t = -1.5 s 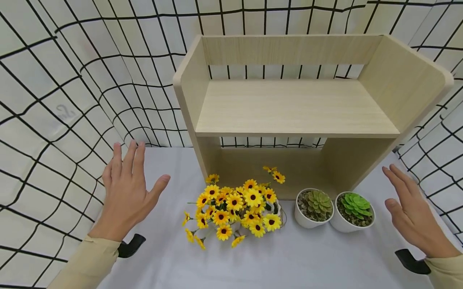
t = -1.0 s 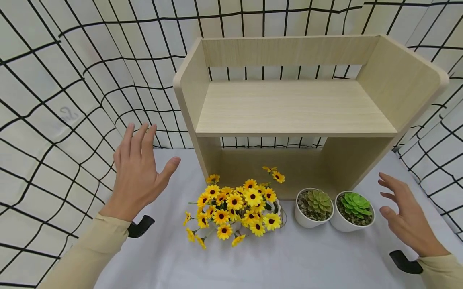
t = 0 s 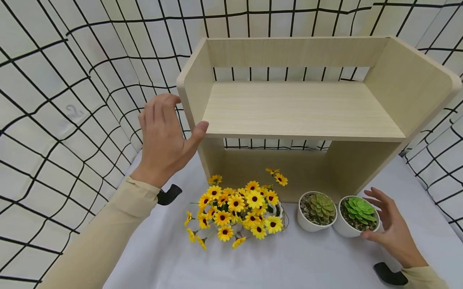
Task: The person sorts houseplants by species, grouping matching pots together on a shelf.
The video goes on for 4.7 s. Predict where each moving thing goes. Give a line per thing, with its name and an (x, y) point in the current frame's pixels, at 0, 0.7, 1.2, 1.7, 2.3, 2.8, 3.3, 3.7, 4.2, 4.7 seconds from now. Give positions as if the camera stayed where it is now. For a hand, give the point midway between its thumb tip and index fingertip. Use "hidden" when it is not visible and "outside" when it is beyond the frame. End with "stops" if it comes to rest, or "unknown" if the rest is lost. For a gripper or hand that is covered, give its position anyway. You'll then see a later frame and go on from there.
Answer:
bright green succulent in white pot: (357, 217) (358, 216) (357, 216) (357, 216) (370, 212) (381, 207) (385, 192) (385, 166) (348, 134) (307, 105)
right hand: (353, 208) (346, 212) (347, 214) (347, 213) (361, 209) (371, 205) (376, 192) (374, 166) (340, 131) (299, 100)

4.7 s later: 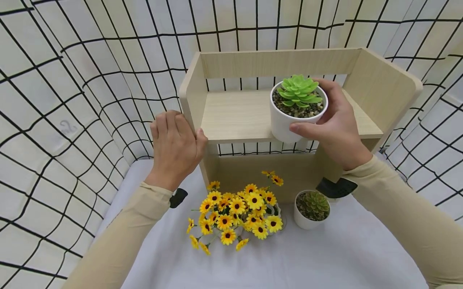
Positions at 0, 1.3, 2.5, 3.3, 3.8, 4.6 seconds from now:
bright green succulent in white pot: (297, 108) (241, 93) stops
right hand: (289, 105) (234, 85) (259, 89) (285, 150) (302, 176) (319, 192)

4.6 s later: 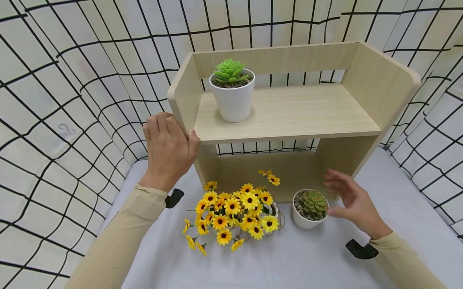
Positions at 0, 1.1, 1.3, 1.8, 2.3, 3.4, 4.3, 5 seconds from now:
olive green succulent in white pot: (310, 210) (311, 209) (311, 209) (310, 209) (311, 207) (330, 186) (350, 126) (328, 86)
right hand: (317, 192) (304, 208) (303, 207) (303, 206) (303, 203) (322, 182) (342, 119) (321, 79)

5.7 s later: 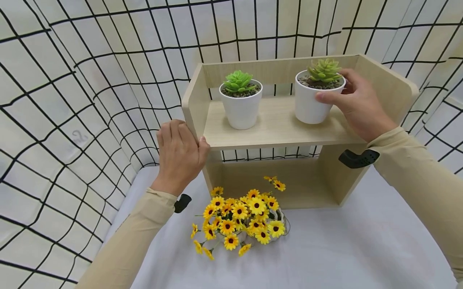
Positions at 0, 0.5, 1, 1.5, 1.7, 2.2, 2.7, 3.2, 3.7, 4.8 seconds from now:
right hand: (310, 86) (308, 85) (309, 83) (312, 90) (314, 98) (323, 117) (307, 167) (286, 200) (274, 209) (262, 216)

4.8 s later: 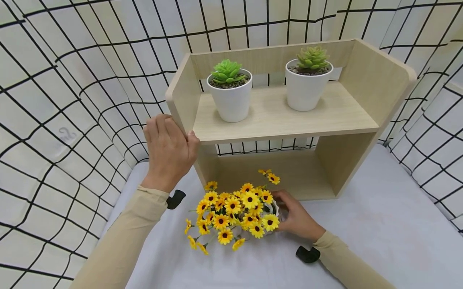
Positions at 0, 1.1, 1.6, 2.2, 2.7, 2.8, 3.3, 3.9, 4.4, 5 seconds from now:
yellow daisies in small pot: (258, 209) (257, 211) (267, 201) (279, 180) (290, 165) (291, 164) (295, 160) stops
right hand: (257, 211) (255, 212) (263, 202) (277, 182) (288, 171) (289, 170) (293, 167) (291, 165) (293, 174) (249, 201)

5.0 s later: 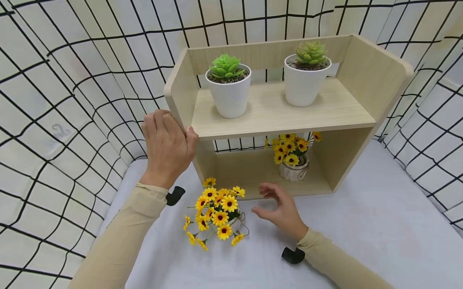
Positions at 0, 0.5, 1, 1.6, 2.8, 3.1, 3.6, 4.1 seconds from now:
yellow daisies in small pot: (218, 213) (218, 213) (217, 213) (218, 213) (217, 213) (219, 214) (232, 198) (241, 180)
right hand: (248, 198) (225, 210) (221, 212) (221, 209) (222, 211) (223, 213) (235, 199) (244, 185)

